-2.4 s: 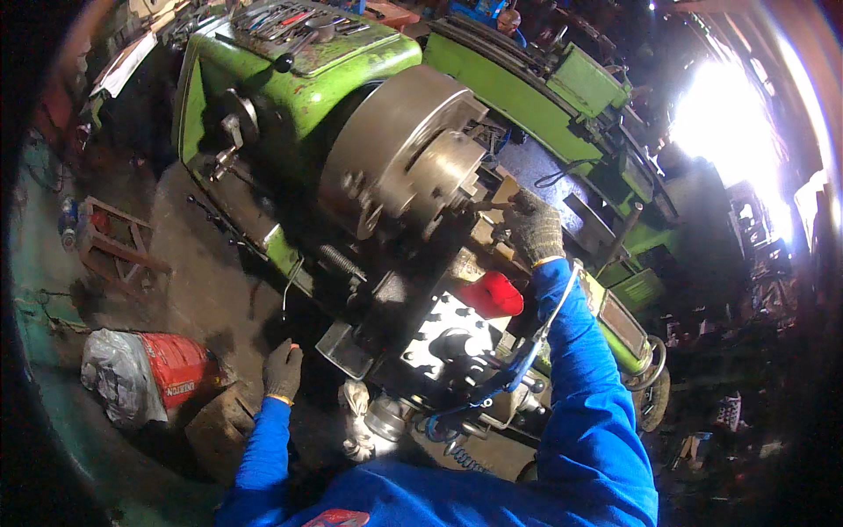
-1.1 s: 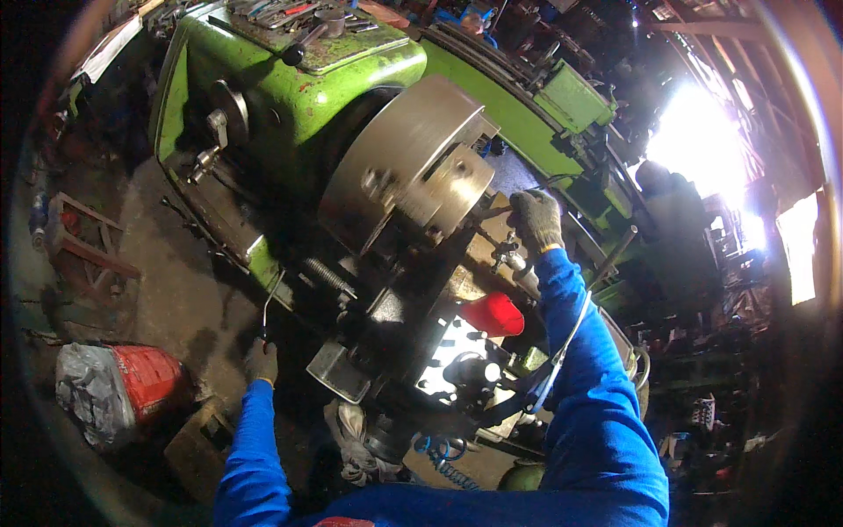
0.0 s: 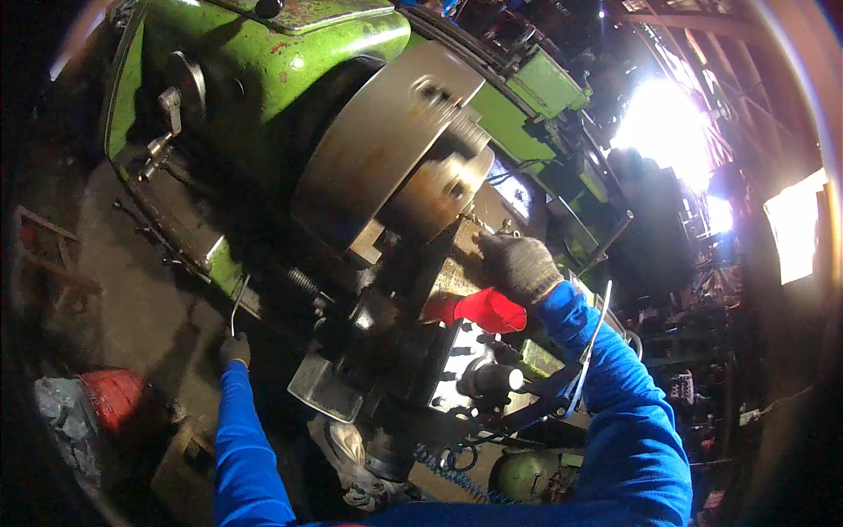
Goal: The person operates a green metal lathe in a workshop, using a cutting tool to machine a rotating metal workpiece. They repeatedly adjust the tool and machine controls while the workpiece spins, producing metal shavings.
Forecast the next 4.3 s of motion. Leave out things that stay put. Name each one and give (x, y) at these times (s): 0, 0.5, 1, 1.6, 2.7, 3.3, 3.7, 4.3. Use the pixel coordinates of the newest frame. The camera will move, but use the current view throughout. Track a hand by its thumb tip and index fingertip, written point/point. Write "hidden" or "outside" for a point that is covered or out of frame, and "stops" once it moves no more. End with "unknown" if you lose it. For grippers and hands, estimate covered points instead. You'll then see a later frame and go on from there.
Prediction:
small red-handled brush: (479, 227) (490, 197) (475, 192) (485, 187) (475, 225) (476, 197) (458, 187) (482, 194)
bent metal lathe control lever with black knob: (234, 314) (231, 287) (238, 291) (227, 303) (225, 326) (223, 310) (221, 288) (232, 288)
left hand: (241, 335)/(228, 333) (224, 279)/(231, 291) (231, 281)/(236, 294) (235, 329)/(223, 309) (251, 397)/(228, 372) (221, 325)/(223, 332) (206, 284)/(224, 290) (213, 284)/(223, 281)
right hand: (486, 258)/(483, 233) (502, 186)/(499, 188) (490, 184)/(485, 184) (509, 171)/(504, 176) (486, 241)/(492, 214) (494, 189)/(489, 186) (472, 189)/(469, 186) (494, 187)/(494, 185)

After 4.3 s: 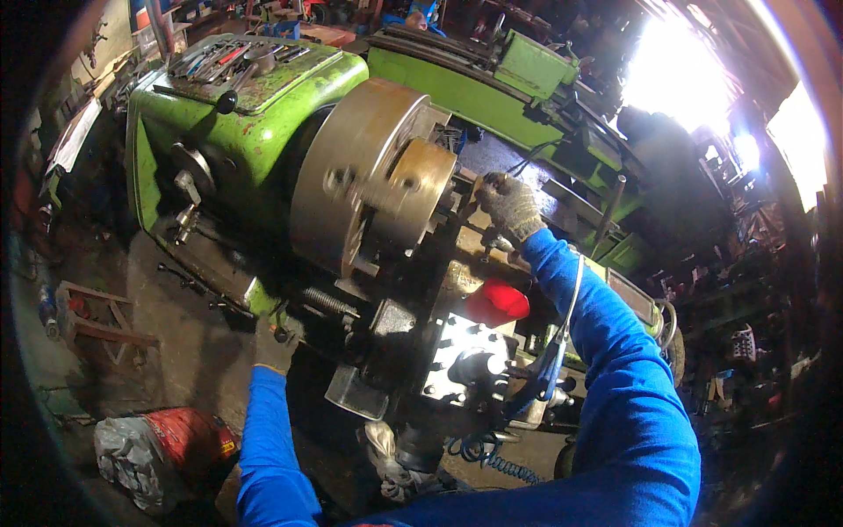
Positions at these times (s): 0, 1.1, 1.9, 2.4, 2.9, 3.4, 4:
small red-handled brush: (473, 200) (557, 213) (481, 225) (455, 229) (476, 201) (528, 208) hidden
bent metal lathe control lever with black knob: (278, 318) (273, 337) stops
left hand: (262, 316)/(271, 313) (280, 372)/(274, 371) outside (309, 523)/(299, 525) (307, 509)/(297, 510) (308, 495)/(298, 496) (319, 506)/(309, 508)
right hand: (480, 191)/(485, 188) (577, 209)/(574, 202) (492, 225)/(484, 226) (473, 226)/(471, 226) (498, 192)/(494, 190) (535, 205)/(533, 201) (486, 158)/(486, 160)

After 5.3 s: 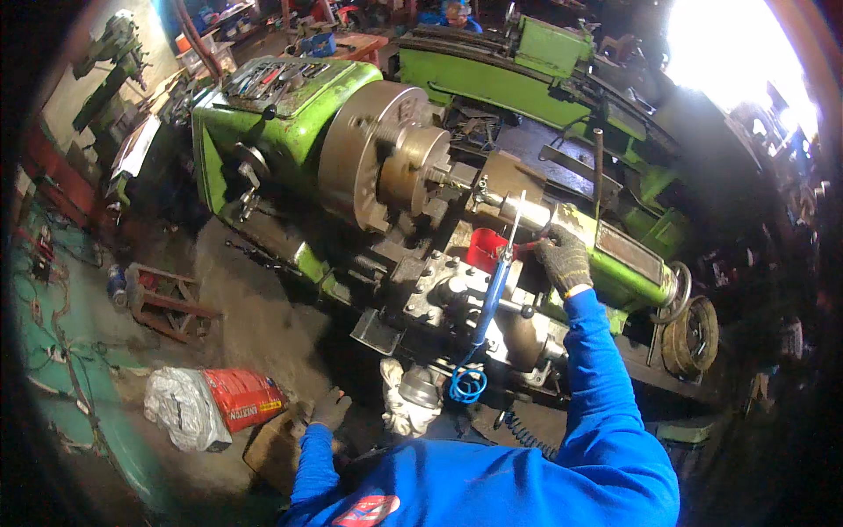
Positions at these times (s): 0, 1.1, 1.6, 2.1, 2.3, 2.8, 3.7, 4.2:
small red-handled brush: (527, 246) (565, 413) hidden hidden hidden hidden hidden hidden
left hand: (349, 402)/(336, 392) (332, 424)/(326, 420) (330, 407)/(327, 403) (339, 393)/(333, 388) (327, 382)/(319, 380) (326, 339)/(330, 344) (334, 291)/(331, 285) (338, 340)/(331, 322)
right hand: (544, 241)/(544, 238) (557, 416)/(569, 407) (521, 485)/(529, 484) (485, 458)/(484, 458) (470, 467)/(472, 469) (479, 486)/(481, 488) (494, 483)/(498, 483) (513, 481)/(521, 479)

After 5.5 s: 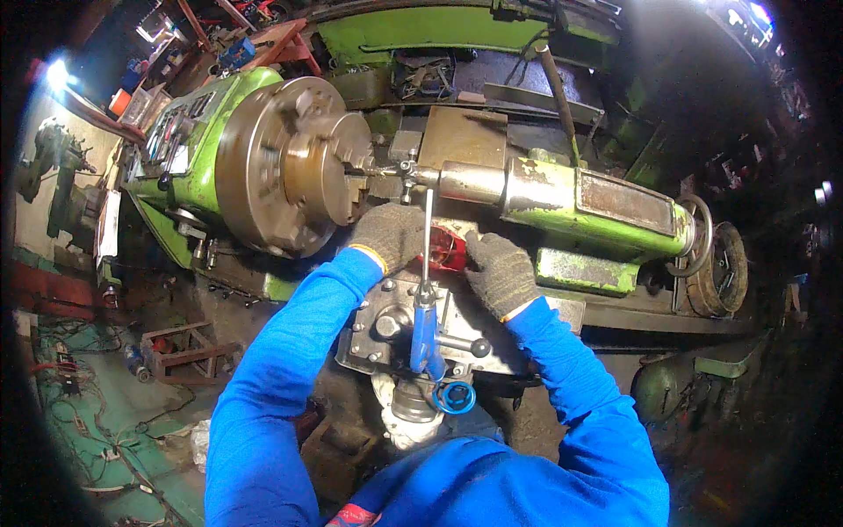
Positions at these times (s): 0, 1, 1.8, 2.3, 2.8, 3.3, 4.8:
small red-handled brush: (454, 237) (498, 197) (393, 157) (392, 149) (402, 135) (384, 148) (411, 142)
left hand: (424, 235)/(422, 224) (405, 241)/(398, 236) (341, 435)/(336, 431) (356, 440)/(352, 437) (366, 448)/(365, 445) (363, 441)/(363, 440) (373, 447)/(370, 443)
right hand: (471, 265)/(472, 242) (531, 215)/(532, 207) (389, 141)/(392, 132) (379, 135)/(395, 131) (388, 111)/(407, 119) (380, 128)/(387, 133) (412, 133)/(417, 134)

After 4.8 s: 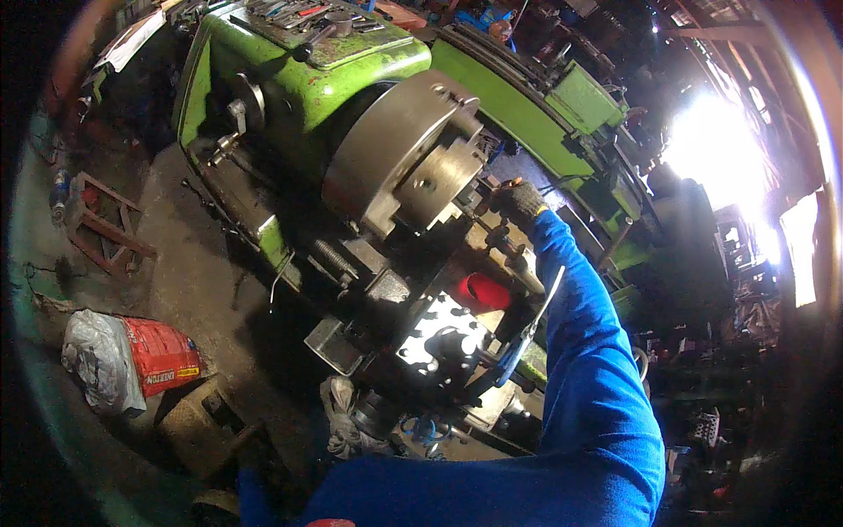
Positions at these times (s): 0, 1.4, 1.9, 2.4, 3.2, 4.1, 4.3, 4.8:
small red-handled brush: (486, 203) (473, 213) (474, 220) (482, 210) (490, 199) (507, 212) (509, 220) (501, 203)
bent metal lathe control lever with black knob: (273, 287) (273, 287) (273, 287) (274, 287) (283, 262) (274, 276) (272, 290) (272, 289)
left hand: (265, 441)/(262, 435) (266, 411)/(259, 407) (274, 391)/(263, 384) (282, 304)/(273, 305) (277, 254)/(285, 259) (281, 295)/(271, 276) (278, 323)/(267, 302) (277, 336)/(263, 321)
right hand: (494, 198)/(493, 200) (482, 233)/(484, 217) (480, 235)/(485, 226) (489, 230)/(489, 217) (500, 201)/(501, 203) (514, 192)/(515, 198) (513, 203)/(513, 209) (517, 186)/(516, 193)

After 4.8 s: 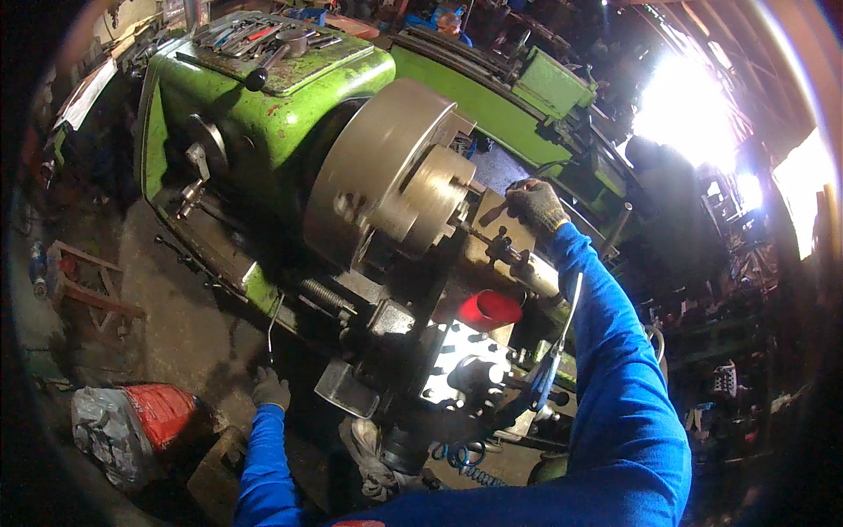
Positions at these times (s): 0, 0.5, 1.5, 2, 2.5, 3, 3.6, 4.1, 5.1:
small red-handled brush: (497, 211) (482, 204) (502, 211) (477, 210) (475, 230) (477, 236) (487, 221) (510, 205) (497, 223)
bent metal lathe control lever with black knob: (270, 336) (270, 338) (267, 334) (274, 308) (278, 309) (277, 311) (276, 309) (267, 308) (267, 308)
left hand: (284, 383)/(267, 369) (285, 387)/(270, 373) (272, 358)/(266, 353) (265, 295)/(275, 307) (270, 295)/(277, 304) (270, 297)/(279, 303) (268, 301)/(277, 300) (250, 376)/(247, 364) (234, 480)/(229, 474)
right hand: (511, 191)/(511, 198) (486, 195)/(490, 193) (515, 207)/(511, 209) (488, 202)/(492, 204) (491, 248)/(485, 222) (482, 276)/(479, 246) (506, 212)/(503, 206) (528, 203)/(522, 198) (501, 237)/(495, 237)

